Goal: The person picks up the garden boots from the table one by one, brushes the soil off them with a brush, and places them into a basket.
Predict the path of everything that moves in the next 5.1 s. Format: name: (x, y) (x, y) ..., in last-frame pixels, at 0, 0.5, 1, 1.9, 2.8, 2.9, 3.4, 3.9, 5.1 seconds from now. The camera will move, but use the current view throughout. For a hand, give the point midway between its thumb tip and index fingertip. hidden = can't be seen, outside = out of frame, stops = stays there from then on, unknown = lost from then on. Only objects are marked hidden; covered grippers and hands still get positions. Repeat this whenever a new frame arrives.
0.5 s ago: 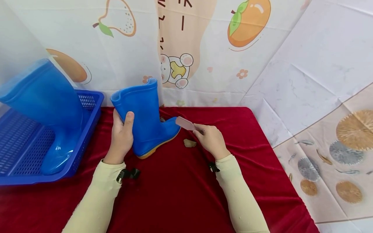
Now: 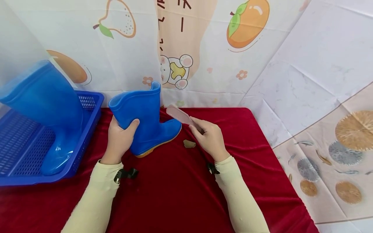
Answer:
blue rubber boot: (144, 123) (143, 123) (143, 123) (134, 119) (147, 121) (142, 120) (150, 120) (153, 122) (154, 128)
pink brush: (184, 118) (184, 120) (188, 115) (189, 115) (188, 115) (187, 115) (174, 129) (179, 128) (184, 117)
left hand: (129, 113) (126, 114) (128, 114) (117, 106) (139, 121) (137, 123) (143, 110) (148, 109) (144, 118)
right hand: (189, 123) (188, 124) (194, 125) (195, 124) (193, 124) (191, 125) (178, 134) (183, 132) (189, 125)

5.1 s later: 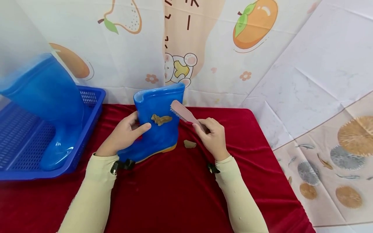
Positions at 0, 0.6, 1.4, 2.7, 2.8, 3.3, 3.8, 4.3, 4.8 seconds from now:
pink brush: (188, 116) (187, 116) (187, 116) (170, 120) (172, 120) (176, 116) (173, 121) (176, 118) (173, 120)
brown soil clump: (161, 119) (161, 119) (161, 119) (155, 109) (151, 110) (157, 112) (157, 110) (158, 113) (162, 111)
left hand: (147, 117) (142, 109) (144, 115) (141, 113) (141, 113) (142, 113) stops
right hand: (193, 125) (191, 123) (191, 123) (177, 125) (179, 124) stops

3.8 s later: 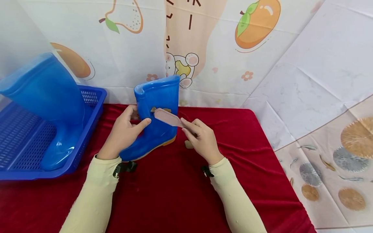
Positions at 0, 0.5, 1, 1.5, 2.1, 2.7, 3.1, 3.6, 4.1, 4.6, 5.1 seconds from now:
pink brush: (174, 121) (177, 119) (175, 121) (183, 115) (179, 121) (177, 122) (185, 119) (174, 123) (187, 120) (176, 122) (182, 118)
brown soil clump: (159, 111) (159, 113) (164, 112) (163, 113) (163, 110) (167, 112) (162, 111) (167, 112) (163, 111) (164, 112) (162, 114)
right hand: (181, 125) (184, 123) (182, 125) (189, 121) (187, 124) (184, 126) (191, 122) (183, 127) (192, 124) (183, 126) (189, 123)

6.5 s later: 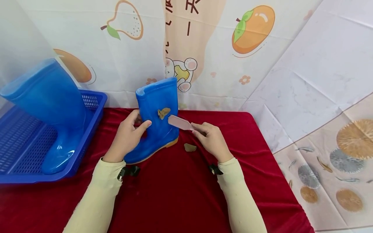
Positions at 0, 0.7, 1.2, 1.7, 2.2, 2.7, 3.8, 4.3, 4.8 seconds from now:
blue rubber boot: (157, 123) (161, 124) (160, 123) (162, 124) (161, 123) (161, 123) (162, 123) (151, 115) (138, 106)
pink brush: (186, 125) (181, 126) (195, 119) (186, 125) (200, 129) (212, 110) (202, 114) (204, 112) (207, 114)
brown soil clump: (164, 113) (169, 113) (170, 117) (173, 114) (181, 127) (181, 150) stops
left hand: (146, 117) (150, 118) (149, 117) (150, 118) (149, 117) (149, 118) (153, 122) (144, 116) (127, 106)
right hand: (190, 128) (187, 130) (199, 124) (192, 129) (204, 132) (215, 123) (204, 125) (206, 122) (209, 124)

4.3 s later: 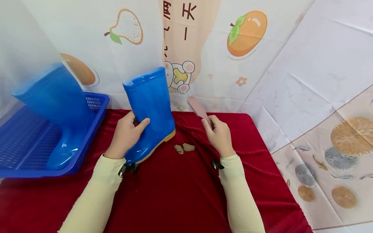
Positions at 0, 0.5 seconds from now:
blue rubber boot: (150, 115) (138, 106)
left hand: (144, 115) (128, 107)

